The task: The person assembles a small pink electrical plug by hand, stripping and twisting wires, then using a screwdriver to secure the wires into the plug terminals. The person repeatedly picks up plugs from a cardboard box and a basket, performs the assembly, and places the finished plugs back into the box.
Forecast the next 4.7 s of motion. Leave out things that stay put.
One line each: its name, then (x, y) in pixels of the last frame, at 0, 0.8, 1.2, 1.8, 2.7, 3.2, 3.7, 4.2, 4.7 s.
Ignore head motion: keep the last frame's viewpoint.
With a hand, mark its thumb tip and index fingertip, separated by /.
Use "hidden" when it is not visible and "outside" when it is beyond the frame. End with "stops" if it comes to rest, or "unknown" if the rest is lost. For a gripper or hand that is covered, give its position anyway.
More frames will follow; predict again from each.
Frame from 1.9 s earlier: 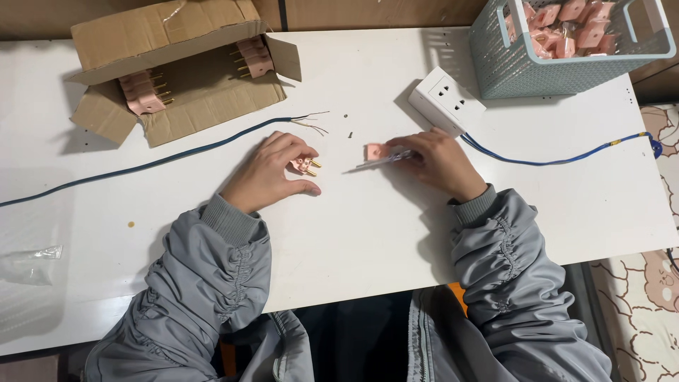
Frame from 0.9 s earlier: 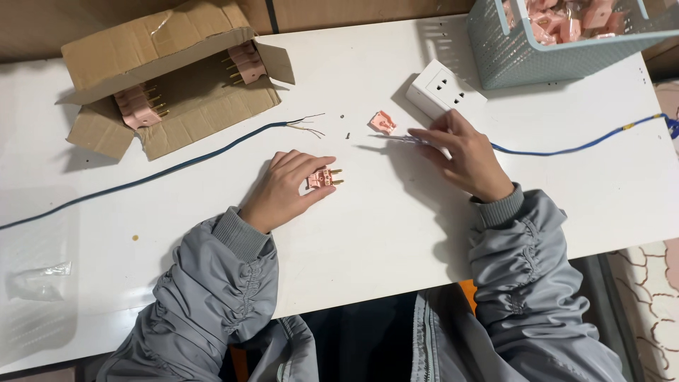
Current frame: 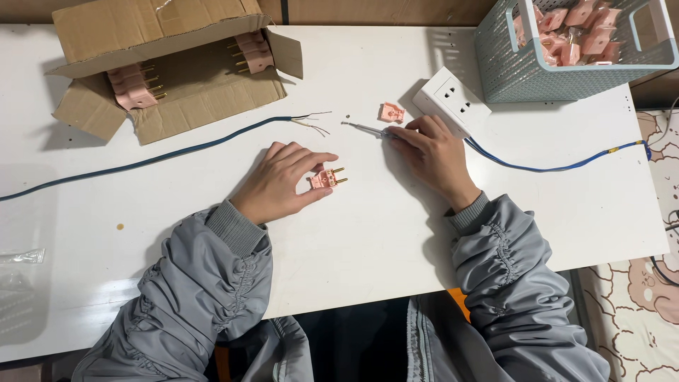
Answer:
clear-handled screwdriver: (382, 133) (396, 145) (386, 159) (374, 169) (352, 164) (354, 164) stops
left hand: (329, 192)/(333, 159) (337, 192)/(337, 156) (343, 193)/(334, 172) (345, 188)/(328, 177) (348, 188)/(329, 177) (347, 188)/(327, 182) (347, 189)/(333, 176) (345, 187)/(335, 174) (345, 189)/(330, 177)
right hand: (394, 139)/(392, 130) (399, 153)/(403, 140) (406, 156)/(400, 138) (385, 166)/(388, 153) (363, 178)/(370, 149) (369, 166)/(373, 145) (378, 168)/(374, 147) (379, 168)/(376, 141) (378, 171)/(378, 141)

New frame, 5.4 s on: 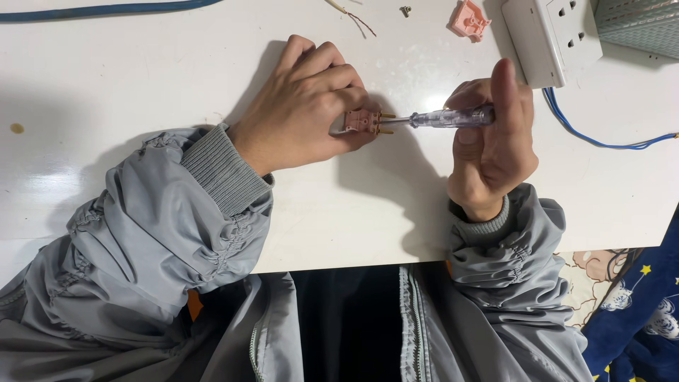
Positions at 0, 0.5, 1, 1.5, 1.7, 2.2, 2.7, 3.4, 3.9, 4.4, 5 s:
pink plug body with brass pins: (363, 122) (359, 119) (344, 116) (342, 89) (343, 82) (347, 92) (352, 101) (350, 112) (348, 112) (337, 112) (331, 113)
clear-handled screwdriver: (437, 119) (439, 118) (438, 122) (524, 65) (509, 63) (475, 93) (449, 95) (428, 103) (536, 93) (463, 113) (450, 131)
left hand: (378, 138)/(347, 111) (379, 145)/(355, 110) (369, 133)/(360, 107) (366, 92)/(377, 86) (361, 87)/(375, 82) (370, 130)/(377, 76) (374, 143)/(382, 88) (367, 137)/(368, 105) (373, 137)/(374, 109) (369, 136)/(380, 109) (372, 134)/(387, 107)
right hand: (468, 126)/(505, 70) (457, 121)/(491, 87) (466, 119)/(486, 84) (571, 72)/(617, 23) (555, 68)/(589, 23) (403, 119)/(423, 79) (384, 121)/(398, 94) (380, 129)/(400, 113) (532, 89)/(564, 39) (468, 124)/(472, 99) (452, 133)/(444, 125)

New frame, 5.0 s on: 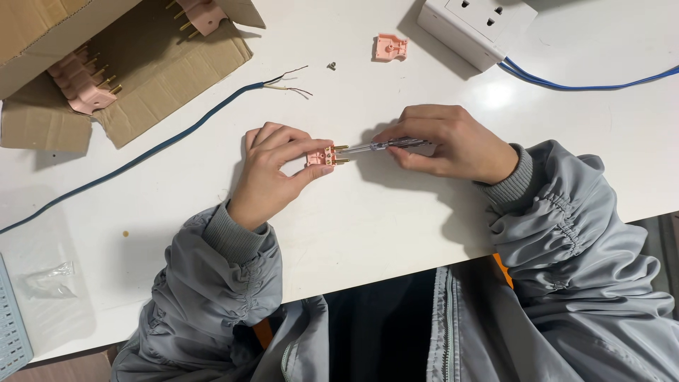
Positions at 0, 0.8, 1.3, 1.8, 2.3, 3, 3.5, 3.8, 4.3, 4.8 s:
clear-handled screwdriver: (382, 145) (376, 143) (381, 134) (381, 123) (424, 59) (462, 41) (436, 85) (425, 93) (384, 109) (400, 93)
small pink cord clamp: hidden hidden hidden hidden (318, 149) (379, 87) (367, 73) stops
left hand: (331, 168)/(332, 144) (331, 169)/(330, 145) (331, 170)/(329, 145) (332, 174)/(332, 148) (331, 160)/(325, 137) (383, 96)/(370, 81) (383, 103)/(366, 74) (353, 109)/(345, 77) (329, 188)/(311, 137) (250, 128)/(237, 113)
right hand: (384, 146)/(375, 143) (385, 143)/(373, 137) (390, 137)/(381, 130) (379, 140)/(378, 120) (426, 70)/(423, 65) (463, 49)/(458, 33) (433, 92)/(428, 73) (420, 100)/(418, 84) (387, 117)/(387, 104) (402, 105)/(401, 90)

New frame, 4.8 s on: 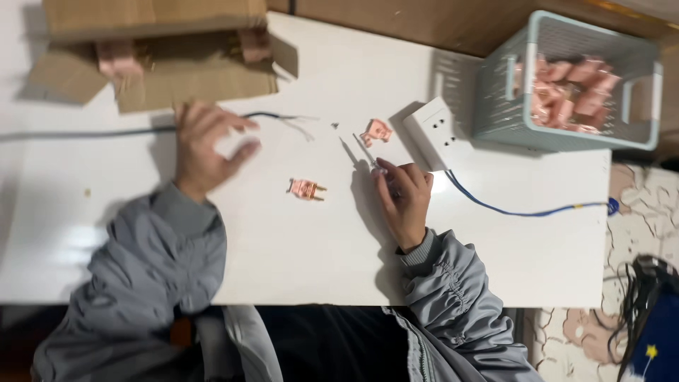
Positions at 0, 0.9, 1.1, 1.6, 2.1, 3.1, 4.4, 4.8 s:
pink plug body with brass pins: (304, 190) (304, 190) (304, 190) (304, 190) (304, 190) (316, 193) stops
clear-handled screwdriver: (377, 164) (383, 161) (370, 154) (354, 162) (371, 157) (354, 188) (352, 189) (351, 193)
left hand: (259, 148)/(249, 132) (250, 117)/(248, 118) (265, 132)/(266, 126) (253, 128)/(259, 122) (295, 201)/(296, 170) (313, 201)/(306, 186) (315, 200)/(309, 187) (316, 203)/(314, 184)
right hand: (376, 174)/(378, 163) (383, 172)/(390, 160) (376, 163)/(381, 155) (356, 169)/(361, 158) (371, 169)/(377, 158) (355, 192)/(365, 182) (357, 194)/(364, 183) (358, 199)/(364, 186)

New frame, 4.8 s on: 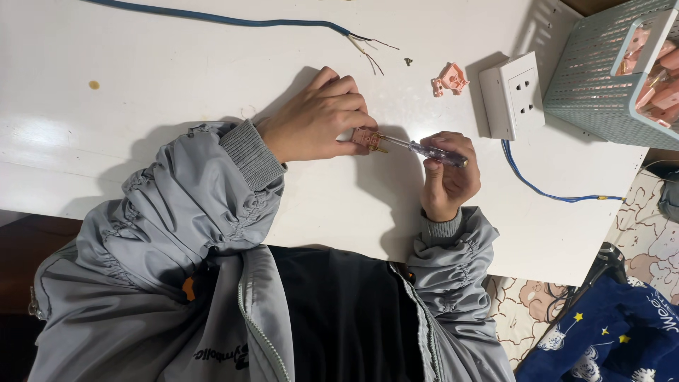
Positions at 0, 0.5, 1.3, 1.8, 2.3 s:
right hand: (433, 159)/(439, 145) (422, 161)/(440, 137) (442, 153)/(465, 140) (429, 157)/(451, 150) (427, 164)/(445, 154)

